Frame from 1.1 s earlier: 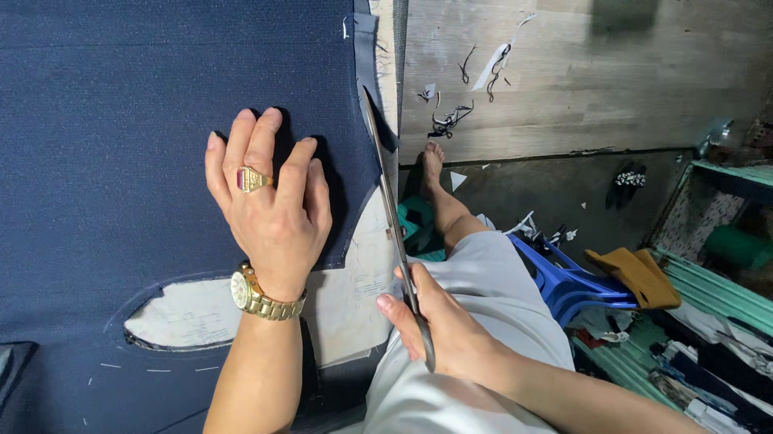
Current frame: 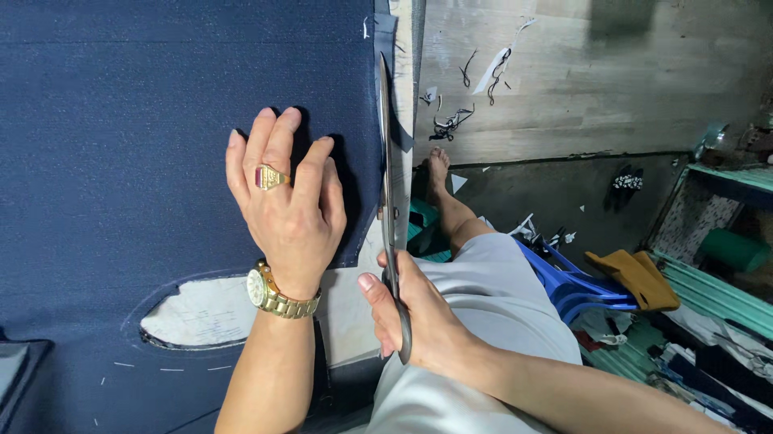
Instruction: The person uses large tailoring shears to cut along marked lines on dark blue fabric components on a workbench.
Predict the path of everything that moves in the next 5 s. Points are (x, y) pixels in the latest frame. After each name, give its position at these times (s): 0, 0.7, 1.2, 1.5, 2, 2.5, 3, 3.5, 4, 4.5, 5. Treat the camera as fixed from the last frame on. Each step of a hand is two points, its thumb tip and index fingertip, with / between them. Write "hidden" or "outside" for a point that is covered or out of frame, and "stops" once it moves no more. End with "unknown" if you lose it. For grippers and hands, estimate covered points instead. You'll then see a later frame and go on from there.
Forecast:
large metal tailoring shears: (389, 213) (382, 193) (381, 190) (381, 174) (383, 175) (570, 157) outside outside outside outside outside
narrow curved strip of dark blue fabric: (385, 30) (385, 30) (385, 30) (385, 30) (385, 30) (385, 30) (387, 4) (387, 50) stops
left hand: (320, 156)/(330, 143) (293, 167)/(308, 135) (294, 167)/(307, 135) (293, 166)/(306, 134) (295, 162)/(310, 133) (307, 162)/(321, 150) (407, 44)/(403, 27) outside outside outside outside
right hand: (362, 279)/(371, 275) (351, 259)/(365, 264) (349, 250)/(362, 262) (346, 238)/(361, 251) (358, 242)/(368, 246) (591, 220)/(617, 232) outside outside outside outside outside

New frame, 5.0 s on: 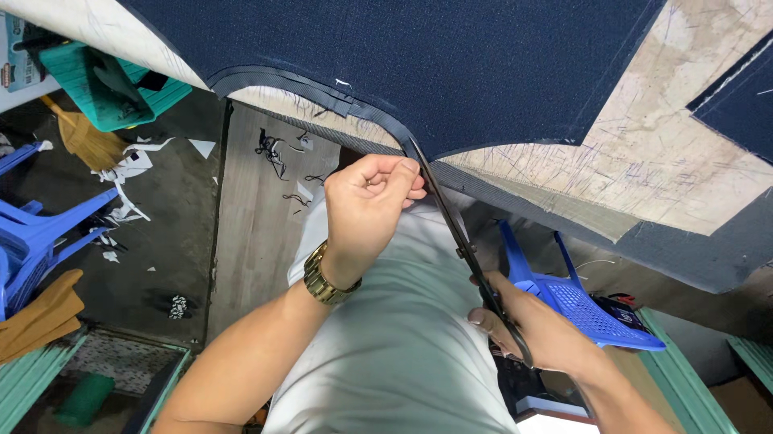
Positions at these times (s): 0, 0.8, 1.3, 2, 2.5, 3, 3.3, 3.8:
large metal tailoring shears: (466, 251) (493, 236) (499, 220) (509, 201) (512, 191) (524, 265) (526, 283) (611, 277)
left hand: (412, 162)/(415, 169) (408, 166)/(414, 170) (405, 167)/(415, 172) (405, 168)/(414, 174) (401, 174)/(408, 181) (272, 172)/(275, 172) (354, 158)/(359, 136) (449, 243)/(421, 233)
right hand: (473, 311)/(475, 302) (509, 300)/(519, 296) (526, 283)/(527, 281) (545, 263)/(551, 257) (553, 265)/(552, 238) (555, 356)/(546, 321) (537, 358)/(539, 345) (570, 336)/(566, 310)

